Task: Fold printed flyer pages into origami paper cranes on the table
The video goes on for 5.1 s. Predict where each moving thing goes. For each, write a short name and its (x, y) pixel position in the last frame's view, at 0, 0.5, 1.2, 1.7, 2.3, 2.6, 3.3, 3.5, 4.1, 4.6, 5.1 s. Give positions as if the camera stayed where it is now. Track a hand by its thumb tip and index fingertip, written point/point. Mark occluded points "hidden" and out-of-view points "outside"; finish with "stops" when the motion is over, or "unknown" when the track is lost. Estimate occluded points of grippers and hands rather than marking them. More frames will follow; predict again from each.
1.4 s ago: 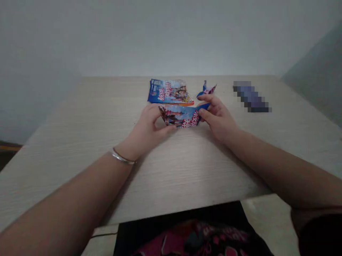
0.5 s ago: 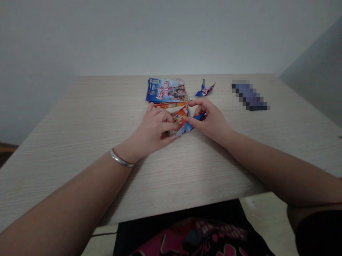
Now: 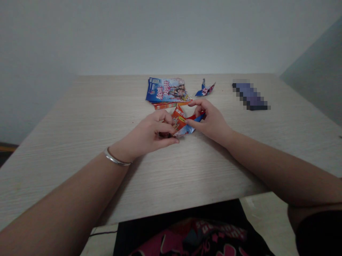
colorful printed flyer sheet: (183, 121) (181, 113) (178, 119) (177, 118) (177, 119) (178, 119) (178, 117) (177, 116) (177, 119) (174, 120) (172, 121)
left hand: (179, 141)/(176, 140) (178, 130)/(176, 132) (176, 137)/(181, 134) (172, 139)/(179, 131) (175, 137)/(174, 137) (175, 141)/(176, 138) (177, 131)/(175, 131) (176, 128)/(173, 124) (179, 125)/(172, 126) (177, 122)/(167, 125) (179, 125)/(178, 114)
right hand: (185, 122)/(188, 108) (184, 119)/(196, 88) (185, 121)/(186, 103) (184, 121)/(182, 112) (184, 121)/(181, 113) (187, 114)/(187, 110) (186, 120)/(182, 110) (184, 120)/(183, 109) (183, 123)/(179, 122) (178, 129)/(178, 122) (182, 123)/(180, 119)

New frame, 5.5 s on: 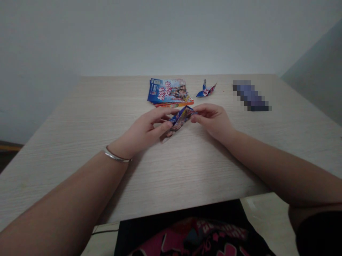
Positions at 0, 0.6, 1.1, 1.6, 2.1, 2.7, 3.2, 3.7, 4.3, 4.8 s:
colorful printed flyer sheet: (178, 120) (179, 118) (176, 112) (178, 113) (177, 113) (178, 111) (177, 111) (178, 112) stops
left hand: (171, 124)/(182, 112) (166, 119)/(176, 102) (174, 117)/(175, 114) (172, 116)/(173, 115) (173, 119)/(174, 119) (176, 123)/(173, 126) (175, 124)/(173, 127) (174, 122)/(173, 127) (174, 121)/(172, 127) (177, 123)/(179, 119)
right hand: (187, 118)/(187, 113) (189, 114)/(187, 109) (186, 116)/(183, 109) (186, 116)/(183, 115) (184, 118)/(183, 117) (180, 122)/(182, 124) (180, 123)/(179, 125) (183, 119)/(184, 122) (185, 119)/(186, 121) (188, 114)/(186, 104)

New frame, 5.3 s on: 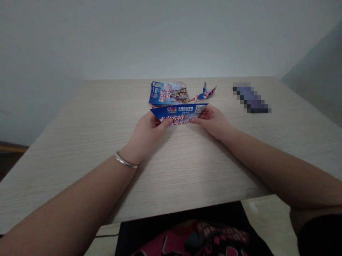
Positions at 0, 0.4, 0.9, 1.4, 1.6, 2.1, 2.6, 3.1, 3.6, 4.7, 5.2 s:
colorful printed flyer sheet: (179, 114) (180, 114) (184, 117) (183, 122) (180, 122) (180, 125) (180, 128) (180, 132) (179, 132) (179, 133) (182, 133)
left hand: (173, 119)/(172, 115) (174, 125)/(174, 117) (172, 124)/(174, 118) (174, 125)/(176, 127) (175, 124)/(175, 130) (176, 127)/(175, 126) (177, 128)/(175, 126) (177, 125)/(177, 123) (178, 123)/(174, 125) (177, 125)/(176, 125) (180, 135)/(180, 118)
right hand: (188, 122)/(191, 111) (192, 118)/(196, 106) (192, 120)/(191, 116) (187, 126)/(184, 124) (181, 128)/(183, 123) (180, 126)/(185, 123) (178, 127)/(184, 125) (176, 125)/(182, 125) (177, 123)/(181, 123) (176, 127)/(182, 123) (177, 126)/(184, 124)

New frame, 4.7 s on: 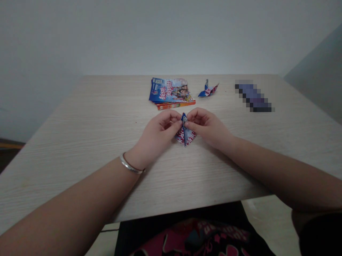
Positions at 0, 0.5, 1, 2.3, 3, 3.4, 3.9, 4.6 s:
colorful printed flyer sheet: (185, 132) (187, 132) (184, 130) (183, 132) (188, 114) (186, 115) (182, 122) (186, 130)
left hand: (182, 123)/(182, 124) (185, 133)/(185, 116) (181, 134)/(180, 128) (178, 137)/(181, 134) unknown
right hand: (182, 126)/(188, 121) (182, 124)/(189, 122) (182, 133)/(188, 120) (183, 135)/(187, 132) (190, 114)/(198, 109) (187, 113)/(190, 111) (191, 123)/(190, 122) (191, 126)/(188, 129)

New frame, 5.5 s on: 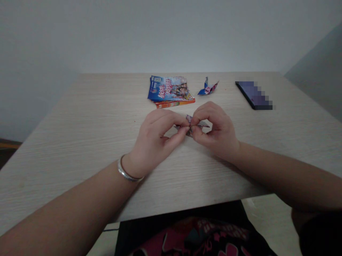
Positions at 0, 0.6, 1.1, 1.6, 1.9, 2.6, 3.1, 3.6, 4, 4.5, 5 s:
colorful printed flyer sheet: (190, 127) (190, 126) (187, 127) (182, 128) (180, 125) (183, 129) (183, 129) (184, 127) (190, 122) stops
left hand: (185, 127)/(187, 130) (184, 126)/(186, 126) (183, 125)/(182, 127) (184, 124)/(187, 125) (184, 124)/(185, 126) (175, 134)/(179, 134) (181, 137)/(178, 134) (182, 136)/(180, 126) (185, 140)/(186, 126) (189, 147)/(190, 127) (190, 147)/(193, 127)
right hand: (193, 126)/(193, 131) (191, 123)/(188, 126) (188, 128)/(187, 127) (187, 125)/(188, 128) (185, 126)/(185, 128) (187, 136)/(185, 136) (184, 135)/(178, 125) (187, 125)/(180, 119) (188, 120)/(185, 113) (191, 115)/(191, 106) (191, 111)/(192, 106)

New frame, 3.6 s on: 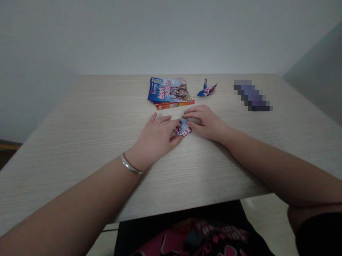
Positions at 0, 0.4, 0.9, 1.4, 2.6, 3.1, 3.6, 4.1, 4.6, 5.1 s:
colorful printed flyer sheet: (183, 127) (189, 122) (190, 122) (190, 120) (183, 126) (185, 127) (189, 127) (188, 128) (185, 129) (184, 131)
left hand: (181, 136)/(179, 126) (184, 140)/(185, 126) (187, 146)/(189, 127) (189, 146)/(191, 127) (176, 130)/(176, 131) (181, 133)/(177, 133) (179, 128)/(178, 122) (180, 130)/(179, 130) (177, 130)/(174, 131) (176, 130)/(174, 132)
right hand: (186, 125)/(180, 119) (187, 120)/(185, 113) (190, 115)/(190, 107) (190, 112)/(191, 107) (186, 133)/(186, 130) (186, 129)/(185, 128) (189, 125)/(186, 122) (187, 130)/(186, 128) (189, 130)/(187, 130) (195, 130)/(194, 130)

